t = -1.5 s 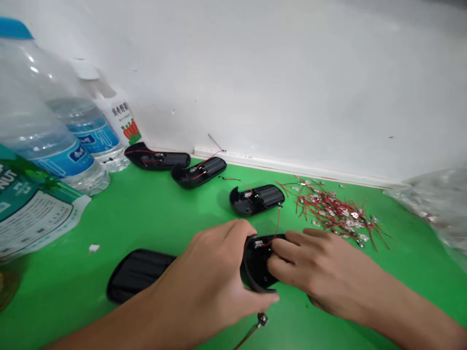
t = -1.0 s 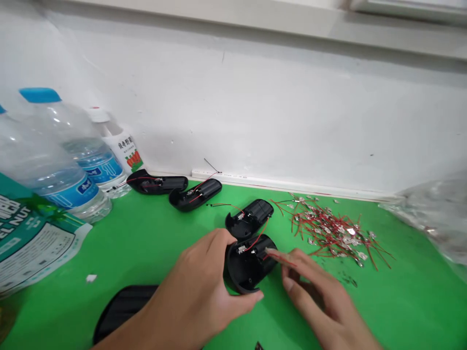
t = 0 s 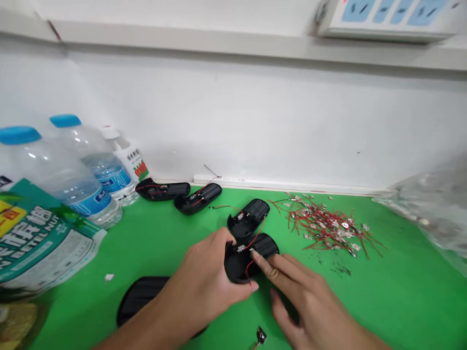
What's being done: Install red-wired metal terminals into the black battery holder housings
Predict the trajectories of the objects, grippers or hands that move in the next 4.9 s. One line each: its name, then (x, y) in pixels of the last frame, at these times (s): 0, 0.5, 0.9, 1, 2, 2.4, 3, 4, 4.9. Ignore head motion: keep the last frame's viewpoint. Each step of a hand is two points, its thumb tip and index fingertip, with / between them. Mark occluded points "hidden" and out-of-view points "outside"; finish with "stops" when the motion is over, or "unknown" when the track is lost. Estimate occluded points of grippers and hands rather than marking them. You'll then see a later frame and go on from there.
black battery holder housing: (251, 259) (236, 249) stops
red-wired metal terminal: (250, 262) (234, 254) stops
red-wired metal terminal: (260, 337) (260, 337) (259, 320) (263, 315) (261, 309) (254, 297) (277, 302) (283, 293) (277, 252)
left hand: (246, 281)/(238, 253) (219, 265)/(222, 233) (235, 230)/(235, 230) (239, 239)/(237, 246) (242, 311)/(246, 302) (241, 298)/(245, 302) (269, 287)/(275, 287) (268, 285)/(261, 301) (224, 211)/(232, 216)
right hand: (279, 291)/(250, 257) (271, 318)/(267, 312) (265, 318)/(279, 326) (273, 303)/(279, 315) (281, 319)/(268, 312) (288, 290)/(279, 298) (277, 313)/(281, 315) (293, 296)/(289, 279) (283, 259)/(290, 277)

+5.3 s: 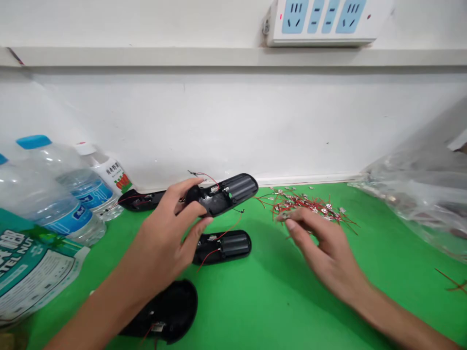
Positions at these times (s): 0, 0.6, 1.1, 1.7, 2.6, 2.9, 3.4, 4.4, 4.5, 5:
black battery holder housing: (218, 248) (214, 243) (213, 243) (215, 241) (212, 241) (212, 241) (212, 241) (212, 241) (212, 241) (208, 231)
black battery holder housing: (221, 196) (253, 268) (257, 273) (257, 272) (260, 273) (258, 273) (251, 258) stops
red-wired metal terminal: (281, 218) (277, 284) (280, 292) (280, 290) (272, 267) (268, 264) (266, 259) (263, 251) stops
left hand: (202, 218)/(208, 220) (242, 290)/(243, 296) (245, 293)/(248, 301) (250, 299)/(244, 313) (255, 309)/(253, 319) (256, 312)/(257, 322) (244, 286)/(251, 305) (246, 278)/(244, 301) (242, 279)/(242, 301) (241, 289)/(245, 297)
right hand: (288, 221)/(288, 233) (277, 284)/(288, 301) (278, 285)/(283, 297) (281, 286)/(292, 302) (282, 273)/(276, 288) (279, 271)/(277, 290) (276, 266)/(276, 260) (263, 256)/(265, 273) (262, 257)/(266, 274) (263, 261)/(268, 277)

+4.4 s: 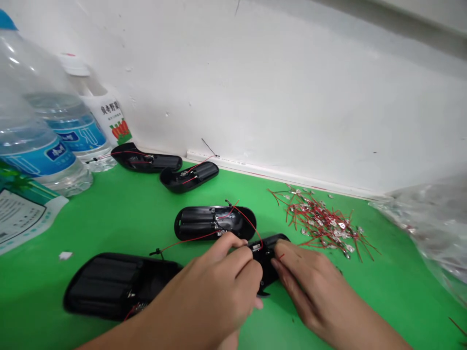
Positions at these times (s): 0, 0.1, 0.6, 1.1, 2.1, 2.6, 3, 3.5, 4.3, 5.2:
black battery holder housing: (215, 224) (215, 224) (215, 215) (217, 210) stops
black battery holder housing: (264, 260) (264, 259) (265, 258) (262, 256) (262, 260) (265, 269) (264, 266) (265, 268) (262, 254) (261, 259)
red-wired metal terminal: (277, 256) (278, 258) (273, 257) (274, 253) (269, 259) (279, 268) (287, 283) (288, 281) (273, 252) (267, 254)
left hand: (256, 284)/(251, 312) (251, 283)/(249, 313) (245, 292)/(251, 306) (244, 285)/(249, 299) (243, 295)/(246, 311) (252, 295)/(251, 328) (247, 291)/(249, 318) (235, 295)/(247, 311) (235, 283)/(245, 299) (237, 295)/(247, 307)
right hand: (278, 262)/(275, 280) (277, 263)/(276, 282) (275, 267)/(278, 287) (286, 261)/(284, 273) (280, 272)/(270, 265) (296, 285)/(278, 290) (295, 278)/(277, 286) (291, 272)/(276, 284) (280, 257)/(271, 252) (285, 263)/(270, 256)

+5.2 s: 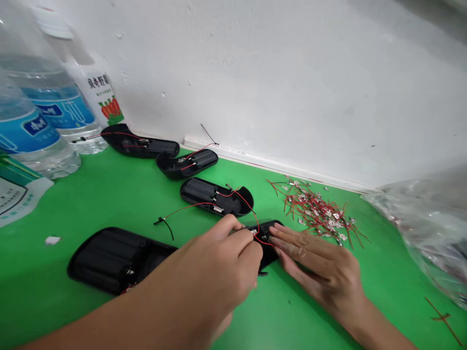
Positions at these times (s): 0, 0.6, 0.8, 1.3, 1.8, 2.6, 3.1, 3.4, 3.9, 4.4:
left hand: (236, 280)/(247, 290) (234, 278)/(246, 293) (234, 279)/(247, 292) (236, 282)/(248, 293) (231, 284)/(243, 291) (221, 286)/(243, 297) (234, 277)/(243, 287) (235, 271)/(242, 284) (238, 280)/(246, 284) (236, 277)/(242, 289)
right hand: (284, 249)/(269, 243) (282, 251)/(268, 244) (283, 252)/(266, 244) (281, 252)/(266, 245) (278, 245)/(266, 241) (273, 249)/(271, 252) (281, 243)/(272, 233) (285, 257)/(267, 235) (279, 266)/(264, 241) (275, 268)/(262, 242)

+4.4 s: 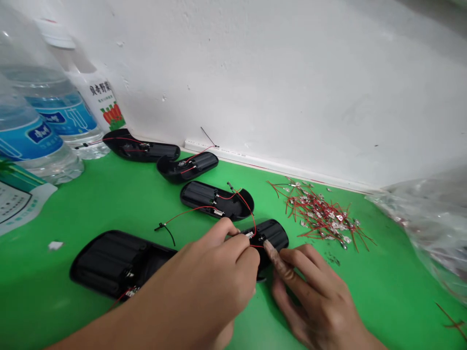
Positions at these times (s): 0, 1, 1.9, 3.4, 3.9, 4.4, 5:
black battery holder housing: (260, 245) (257, 248) (220, 172) (241, 176) stops
black battery holder housing: (128, 266) (128, 266) (128, 266) hidden hidden hidden (287, 299)
red-wired metal terminal: (260, 244) (267, 255) hidden hidden hidden hidden hidden
red-wired metal terminal: hidden hidden hidden hidden hidden (345, 204) (303, 261)
left hand: (238, 282)/(243, 294) (231, 273)/(245, 297) (194, 163)/(202, 163) unknown
right hand: (277, 272)/(264, 246) (341, 236)/(314, 214) (191, 337)/(149, 341) (328, 215)/(309, 194) (334, 210)/(318, 198) (353, 202)/(346, 184) (322, 257)/(350, 246)

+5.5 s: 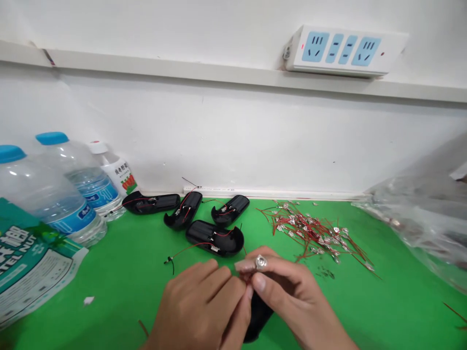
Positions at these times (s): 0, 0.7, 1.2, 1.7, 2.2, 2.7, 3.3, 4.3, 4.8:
black battery holder housing: (259, 306) (259, 306) (259, 293) (259, 279) (258, 279) (260, 281) (253, 268) (246, 258) (250, 258)
red-wired metal terminal: (258, 265) (254, 287) (279, 285) (274, 282) (271, 275) (271, 274) hidden (276, 279) (273, 290)
left hand: (237, 284)/(241, 307) (243, 283)/(244, 291) (234, 313)/(242, 292) (231, 307)/(248, 265) (236, 302)/(255, 258) (244, 309)/(260, 268) (241, 297)/(247, 259) (233, 284)/(243, 250) (242, 291)/(254, 290)
right hand: (253, 280)/(242, 273) (253, 289)/(258, 310) (282, 283)/(270, 295) (277, 277)/(273, 293) (278, 274)/(268, 285) (285, 283)/(278, 301) (275, 266)/(271, 258) (285, 272)/(287, 283) (286, 277)/(280, 285)

